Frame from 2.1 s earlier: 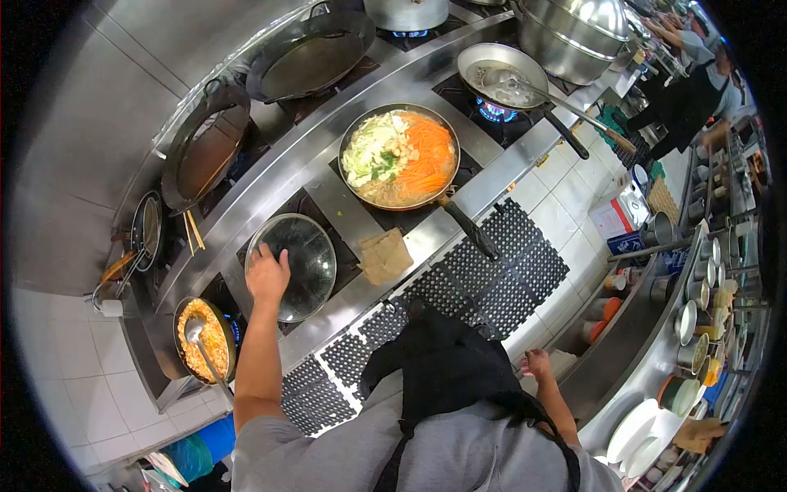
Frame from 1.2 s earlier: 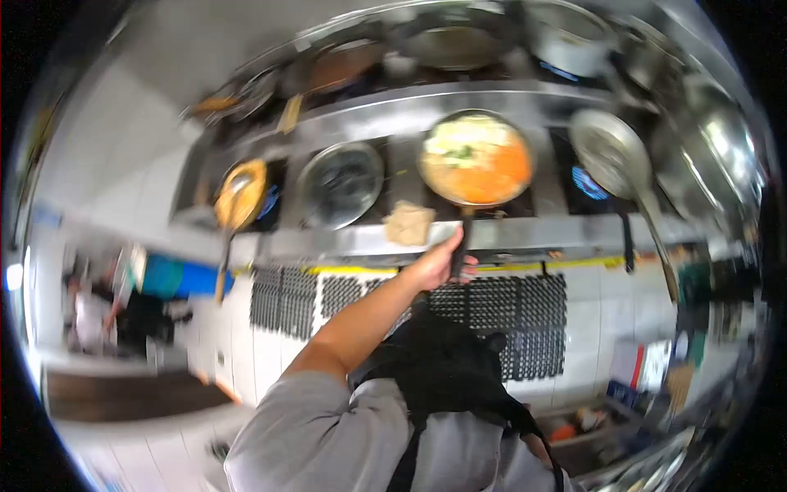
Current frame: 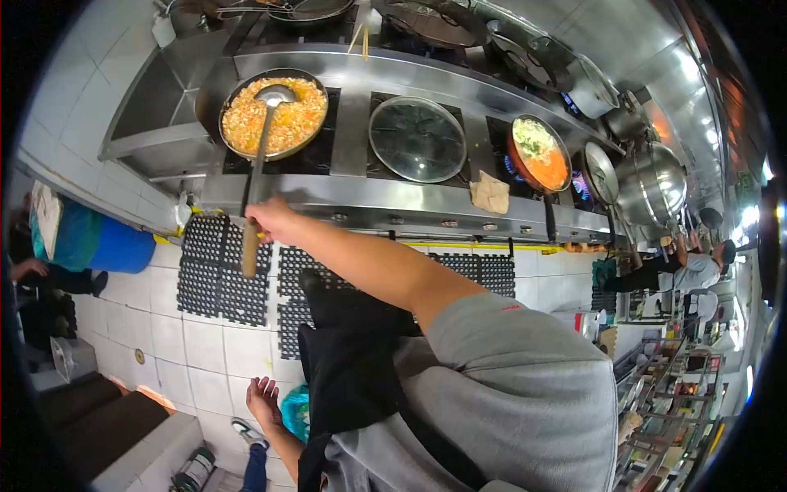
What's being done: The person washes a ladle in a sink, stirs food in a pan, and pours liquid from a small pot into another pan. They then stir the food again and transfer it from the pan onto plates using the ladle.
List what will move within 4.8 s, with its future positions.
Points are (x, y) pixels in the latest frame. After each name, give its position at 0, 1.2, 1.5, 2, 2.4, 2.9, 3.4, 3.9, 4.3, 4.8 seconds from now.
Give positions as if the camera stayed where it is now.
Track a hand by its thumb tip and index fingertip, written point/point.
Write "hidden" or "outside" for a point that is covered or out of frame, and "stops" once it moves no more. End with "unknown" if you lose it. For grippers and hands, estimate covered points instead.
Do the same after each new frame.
long steel ladle with wooden grip: (261, 160) (88, 111) (81, 97) (120, 32) (152, 23) (149, 30) (125, 23) (127, 22) (129, 20) (140, 38)
left hand: (250, 380)/(256, 377) (97, 176)/(97, 184) (98, 168)/(95, 172) (112, 125)/(109, 130) (120, 104)/(119, 109) (119, 107)/(116, 111) (120, 97)/(117, 100) (117, 103)/(115, 106) (114, 100)/(112, 101) (134, 107)/(132, 109)
right hand: (247, 212)/(250, 217) (119, 128)/(126, 137) (162, 52)/(167, 60) (178, 8)/(179, 19) (228, 12)/(236, 7) (187, 11)/(194, 3) (159, 76)/(163, 72) (173, 59)/(171, 55) (163, 59)/(164, 58) (160, 57)/(158, 62)

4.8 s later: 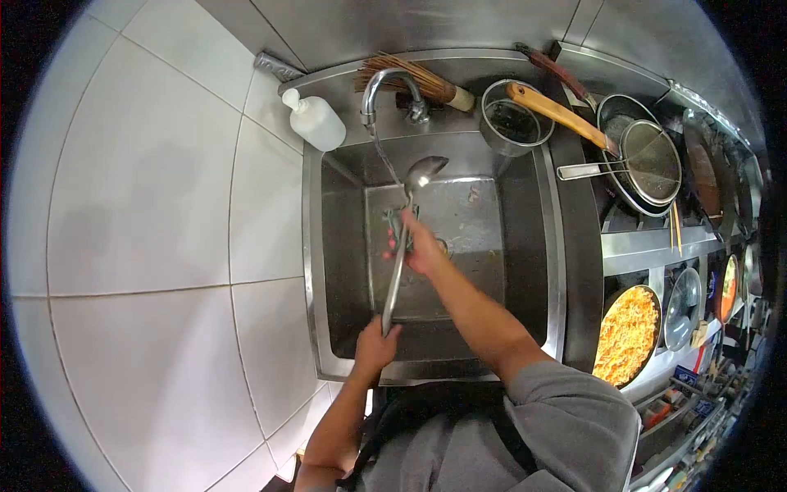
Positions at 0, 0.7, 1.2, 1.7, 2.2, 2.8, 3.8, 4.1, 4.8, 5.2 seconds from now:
long steel ladle with wooden grip: (400, 252) (354, 260) (365, 247) (354, 233) (360, 249) (398, 260) (355, 267) (351, 263) (371, 377) (626, 491)
grey scouring sponge: (397, 225) (367, 199) (399, 153) (396, 130) (369, 178) (389, 226) (509, 125) (509, 125) hidden hidden
left hand: (395, 326)/(386, 325) (340, 340)/(328, 324) (338, 339)/(330, 325) (342, 329)/(337, 318) (346, 348)/(342, 338) (414, 327)/(411, 326) (370, 351)/(361, 355) (363, 358)/(353, 362) (435, 440)/(428, 428) outside
right hand: (397, 218)/(392, 223) (378, 209)/(369, 183) (395, 173)/(392, 164) (393, 142)/(393, 127) (383, 181)/(369, 166) (391, 209)/(386, 221) (372, 177)/(360, 173) (391, 148)/(378, 129) (409, 467)/(405, 440) outside

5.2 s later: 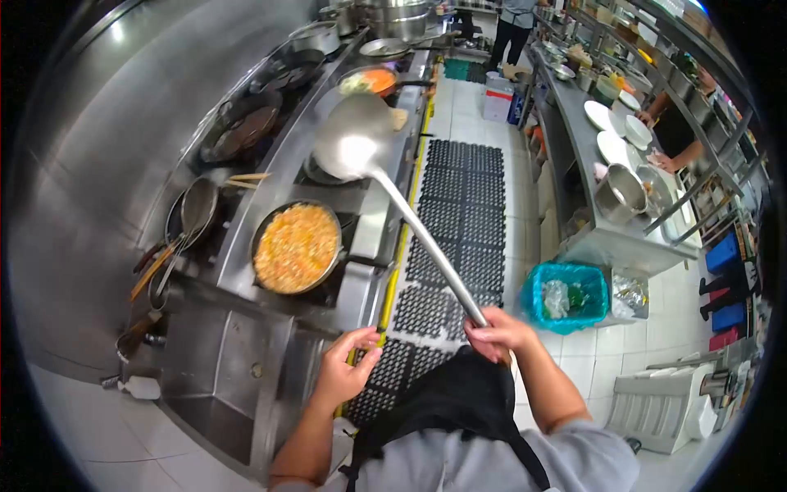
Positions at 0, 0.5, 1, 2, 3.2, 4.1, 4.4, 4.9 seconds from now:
long steel ladle with wooden grip: (412, 221) (539, 269) (528, 96) (389, 57) (387, 66) (388, 58) (393, 60) (395, 43)
left hand: (376, 350)/(374, 328) (455, 188)/(454, 184) (482, 105)/(479, 106) (414, 76)/(418, 79) (416, 82)/(418, 86) (417, 82)/(419, 85) (413, 76)/(415, 80) (413, 73)/(415, 76)
right hand: (473, 336)/(479, 339) (539, 295)/(548, 299) (534, 133)/(535, 131) (423, 55)/(420, 52) (420, 50)/(414, 48) (421, 45)/(418, 44) (422, 48)/(419, 46) (416, 36)/(416, 37)

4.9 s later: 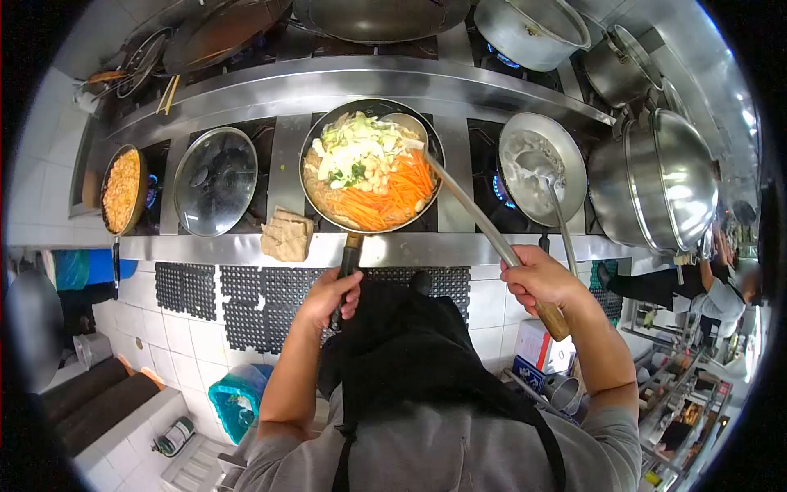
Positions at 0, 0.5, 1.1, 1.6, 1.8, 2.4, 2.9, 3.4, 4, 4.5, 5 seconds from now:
long steel ladle with wooden grip: (473, 212) (496, 210) (487, 204) (479, 230) (469, 226) (410, 214) (417, 213) (420, 259) (461, 267) (468, 243) (466, 236)
frying pan of noodles, cabbage and carrots: (371, 166) (377, 183) (370, 191) (347, 189) (335, 190) (317, 205) (312, 209) (299, 200) (314, 198) (318, 202) (328, 197)
left hand: (360, 274)/(355, 281) (359, 274)/(351, 290) (358, 273)/(350, 289) (360, 277)/(355, 286) (373, 274)/(369, 285) (345, 278)/(339, 287) (346, 277)/(342, 286) (362, 279)/(359, 289) (363, 278)/(361, 286) (363, 278)/(360, 284) (374, 279)/(370, 284)
right hand: (505, 278)/(506, 275) (533, 284)/(533, 282) (522, 289)/(530, 280) (513, 320)/(524, 307) (508, 308)/(520, 297) (482, 261)/(483, 231) (491, 291)/(499, 302) (472, 335)/(486, 334) (525, 337)/(541, 344) (543, 304)/(559, 294) (523, 328)/(524, 339)

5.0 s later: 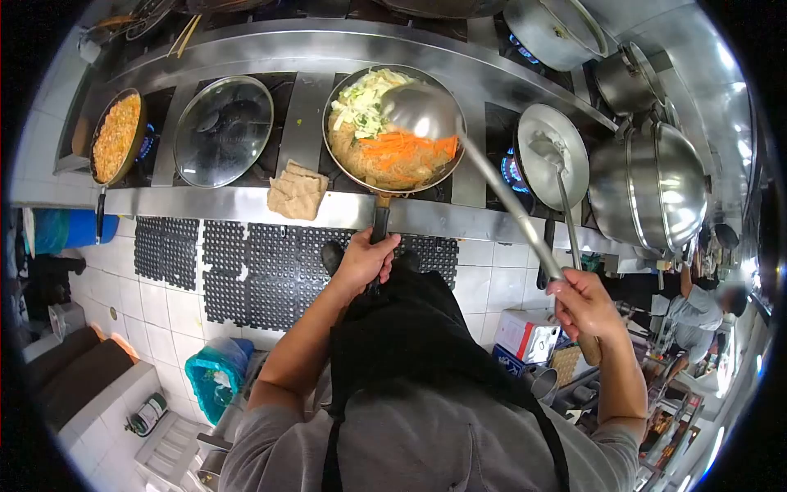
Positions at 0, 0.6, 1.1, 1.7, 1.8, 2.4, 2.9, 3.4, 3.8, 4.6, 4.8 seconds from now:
long steel ladle with wooden grip: (504, 197) (473, 222) (457, 227) (455, 203) (453, 203) (475, 207) (497, 197) (517, 160) (496, 181) (469, 192) (461, 187)
right hand: (555, 287)/(554, 299) (518, 281)/(525, 283) (506, 290)/(512, 305) (502, 273)/(510, 273) (502, 273)/(510, 273) (527, 271)/(536, 269) (568, 260)/(579, 249) (576, 246)/(581, 242) (516, 260)/(519, 271) (492, 263)/(494, 276) (494, 270)/(496, 282)

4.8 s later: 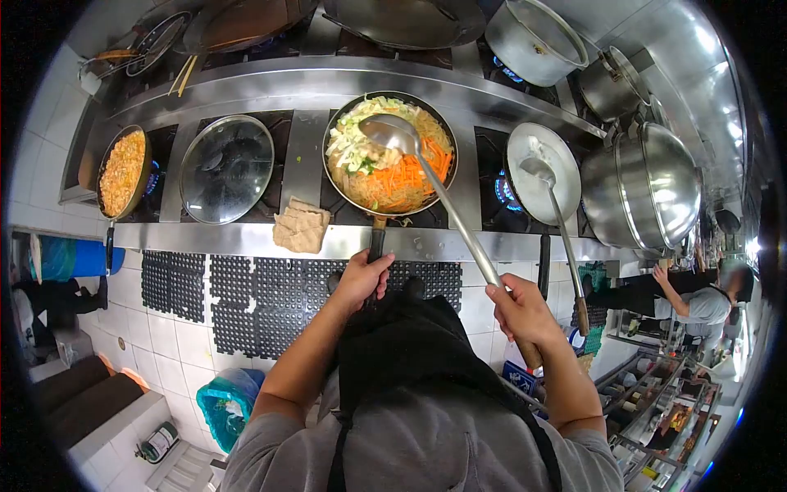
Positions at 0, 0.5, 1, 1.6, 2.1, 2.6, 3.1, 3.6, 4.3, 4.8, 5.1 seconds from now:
long steel ladle with wooden grip: (453, 214) (469, 227) (464, 241) (453, 244) (470, 232) (460, 243) (480, 205) (440, 273) (414, 191) (454, 192) (453, 223)
left hand: (393, 256)/(388, 263) (392, 255)/(388, 263) (392, 256)/(388, 263) (393, 255)/(386, 262) (392, 254)/(387, 261) (411, 251)/(404, 262) (421, 249)/(418, 260) (419, 249)/(417, 263) (412, 251)/(406, 263) stops
right hand: (489, 289)/(491, 300) (505, 302)/(506, 312) (509, 319)/(512, 327) (491, 317)/(493, 327) (505, 309)/(507, 318) (486, 321)/(492, 325) (496, 285)/(508, 288) (475, 358)/(485, 357) (461, 271)/(476, 271) (492, 280)/(504, 278) (495, 306)/(509, 306)

